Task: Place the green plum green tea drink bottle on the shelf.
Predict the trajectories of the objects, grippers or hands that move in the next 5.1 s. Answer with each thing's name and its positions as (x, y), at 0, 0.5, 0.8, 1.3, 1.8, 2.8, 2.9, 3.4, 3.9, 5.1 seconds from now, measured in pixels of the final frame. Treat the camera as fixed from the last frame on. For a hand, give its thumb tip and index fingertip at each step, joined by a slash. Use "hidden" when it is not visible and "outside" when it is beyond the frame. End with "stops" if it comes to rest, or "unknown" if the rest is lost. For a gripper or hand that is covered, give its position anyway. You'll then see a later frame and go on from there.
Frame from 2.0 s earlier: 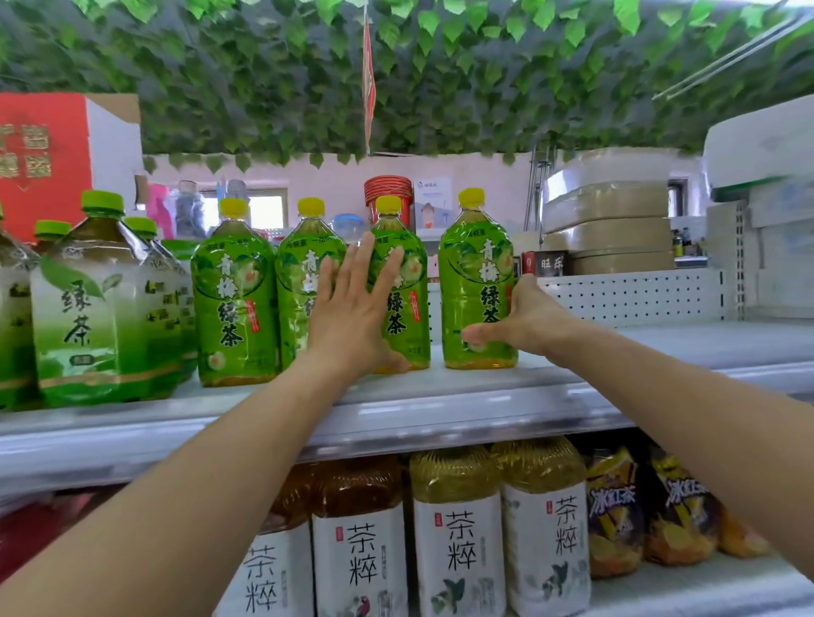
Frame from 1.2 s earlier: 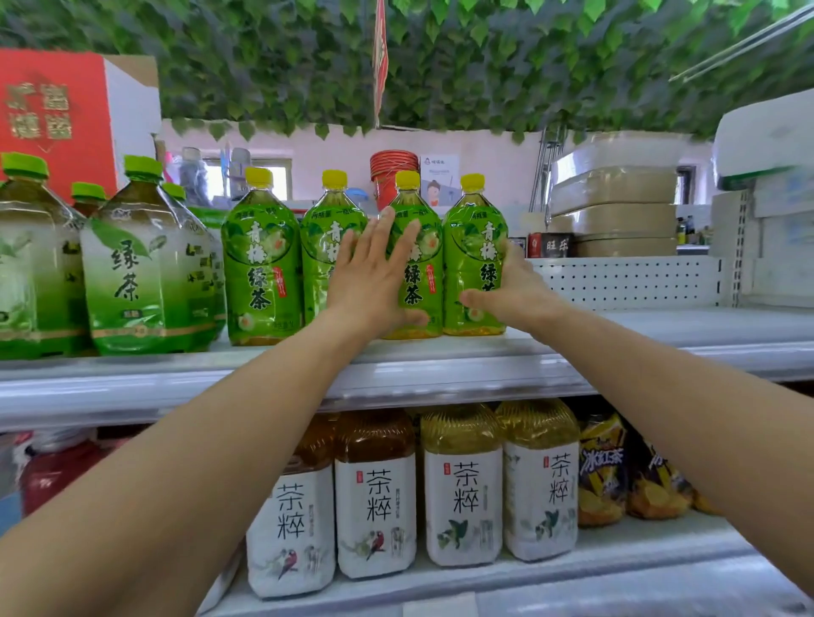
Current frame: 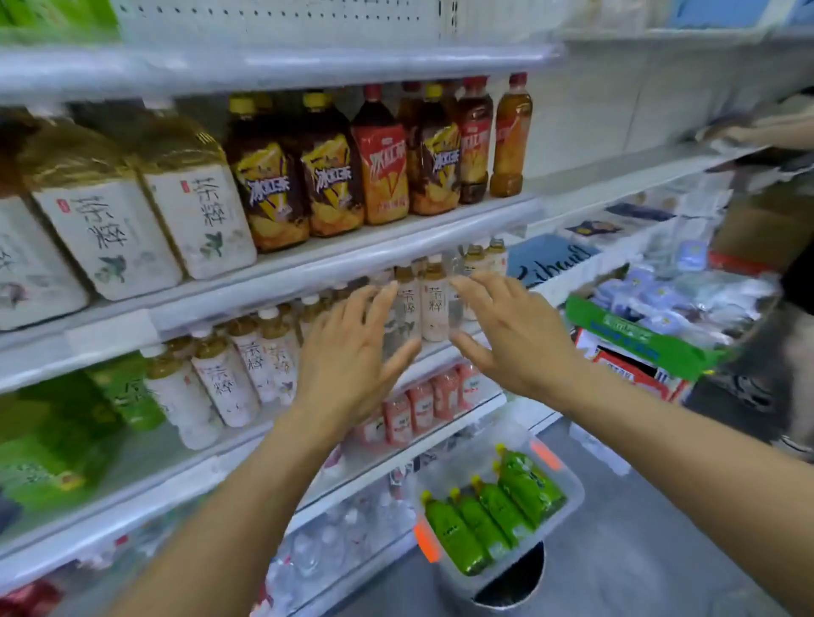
green plum green tea bottle with yellow cap: (532, 478) (532, 478) (532, 478) (526, 475) (530, 497) (528, 506) (525, 499) (496, 427) (411, 389) outside
green plum green tea bottle with yellow cap: (454, 534) (454, 534) (454, 534) (462, 521) (453, 535) (472, 539) (476, 526) (469, 456) (359, 441) outside
left hand: (420, 333)/(393, 278) (486, 415)/(454, 383) (469, 449)/(444, 432) (471, 503)/(444, 508) (481, 537)/(435, 527) (489, 521)/(438, 512) (495, 507)/(446, 505) (478, 420)/(443, 431) (374, 407)/(329, 401) outside
right hand: (453, 332)/(456, 281) (535, 409)/(534, 372) (524, 428)/(524, 405) (533, 476)/(535, 459) (531, 491)/(546, 471) (513, 489)/(525, 501) (518, 485)/(521, 495) (510, 423)/(493, 428) (413, 404)/(400, 385) outside

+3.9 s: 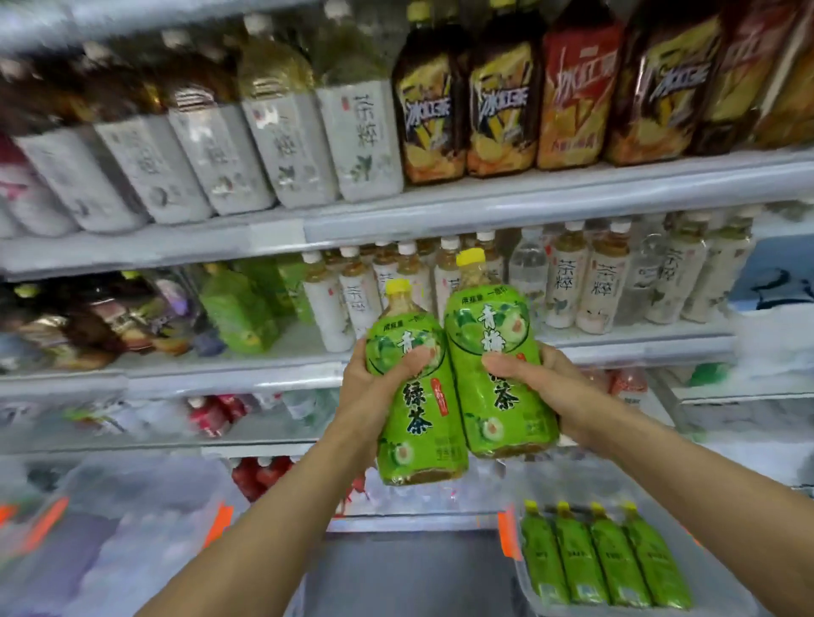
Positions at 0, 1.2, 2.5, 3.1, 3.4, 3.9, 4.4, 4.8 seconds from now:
green plum green tea bottle with yellow cap: (496, 360) outside outside outside outside outside stops
green plum green tea bottle with yellow cap: (413, 389) outside outside outside outside outside outside outside
left hand: (436, 361)/(403, 339) outside outside outside outside outside outside outside
right hand: (479, 376)/(482, 351) outside outside outside outside outside outside outside

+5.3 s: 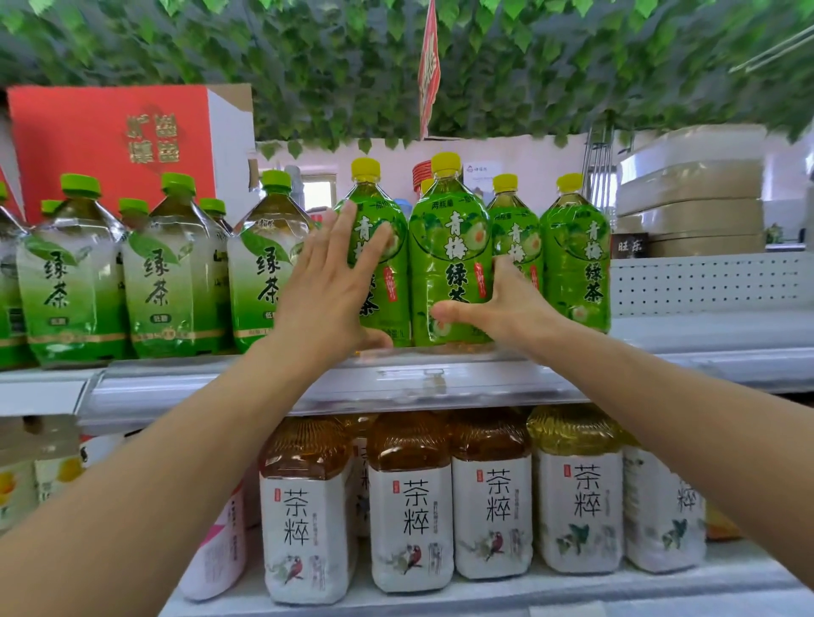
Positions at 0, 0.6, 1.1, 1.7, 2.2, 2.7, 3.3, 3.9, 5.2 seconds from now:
green plum green tea bottle with yellow cap: (452, 257) (448, 257) (445, 235) stops
left hand: (396, 339)/(386, 214) (399, 327)/(384, 218) (603, 481)/(571, 368) outside outside outside outside outside outside
right hand: (426, 306)/(484, 262) (432, 306)/(490, 261) (649, 437)/(664, 365) outside outside outside outside outside outside

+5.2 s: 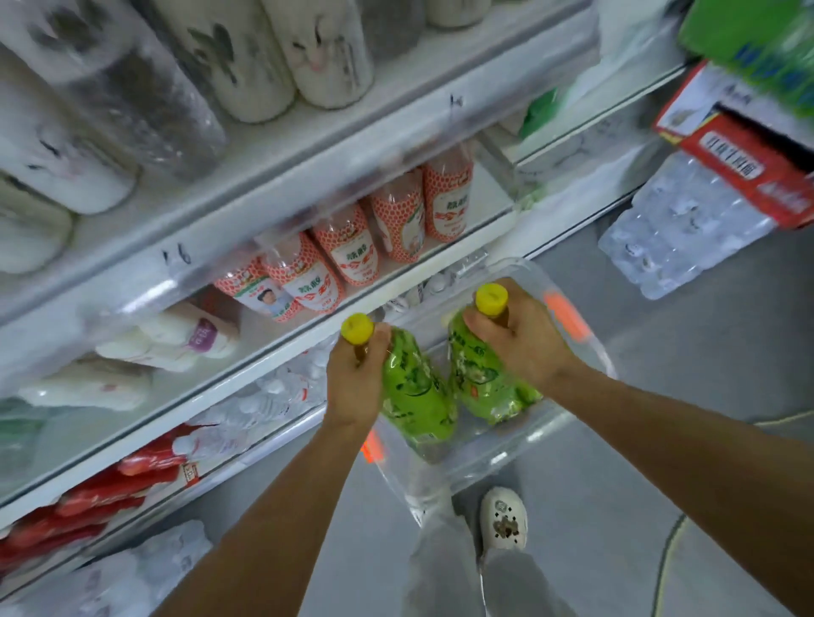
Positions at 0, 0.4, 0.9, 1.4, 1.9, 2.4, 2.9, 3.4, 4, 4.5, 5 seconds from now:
green plum green tea bottle with yellow cap: (483, 359) (546, 258) hidden hidden hidden hidden hidden hidden hidden hidden hidden
green plum green tea bottle with yellow cap: (410, 385) (314, 369) hidden hidden hidden hidden hidden hidden hidden hidden hidden
left hand: (380, 324)/(389, 339) (226, 158)/(254, 214) unknown
right hand: (467, 308)/(483, 306) (526, 100)/(582, 107) unknown

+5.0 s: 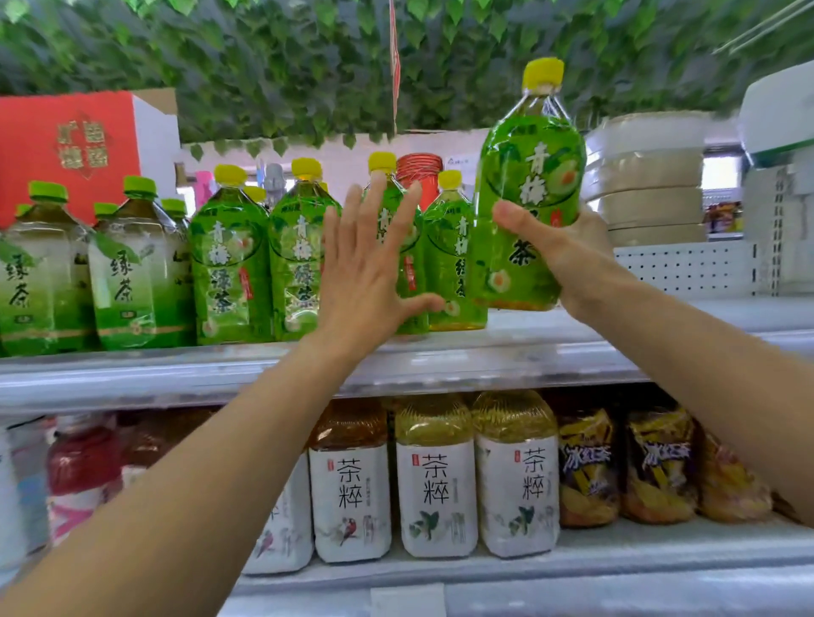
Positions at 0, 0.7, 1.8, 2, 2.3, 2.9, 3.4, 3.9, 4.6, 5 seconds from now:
green plum green tea bottle with yellow cap: (528, 197) (534, 247) (525, 247) stops
left hand: (446, 301)/(408, 187) (440, 322)/(404, 213) (517, 348)/(477, 280) (569, 442)/(513, 360) outside/(573, 509) outside outside outside outside outside
right hand: (485, 205)/(514, 196) (510, 306)/(560, 263) (541, 327)/(553, 269) (610, 430)/(606, 365) outside/(698, 539) outside outside outside outside outside

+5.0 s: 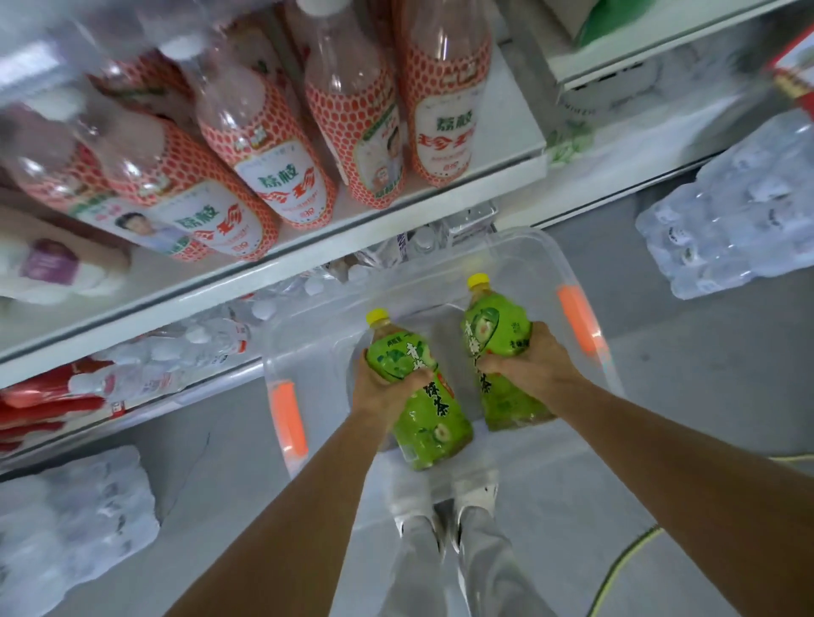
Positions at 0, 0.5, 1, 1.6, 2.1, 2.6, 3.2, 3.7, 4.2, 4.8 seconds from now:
green plum green tea bottle with yellow cap: (416, 392) (320, 419) hidden hidden hidden hidden hidden hidden hidden hidden
green plum green tea bottle with yellow cap: (504, 356) (501, 388) hidden hidden hidden hidden hidden hidden hidden hidden
left hand: (432, 375)/(389, 354) (315, 418)/(316, 331) unknown
right hand: (472, 364)/(513, 338) (466, 466)/(432, 343) unknown

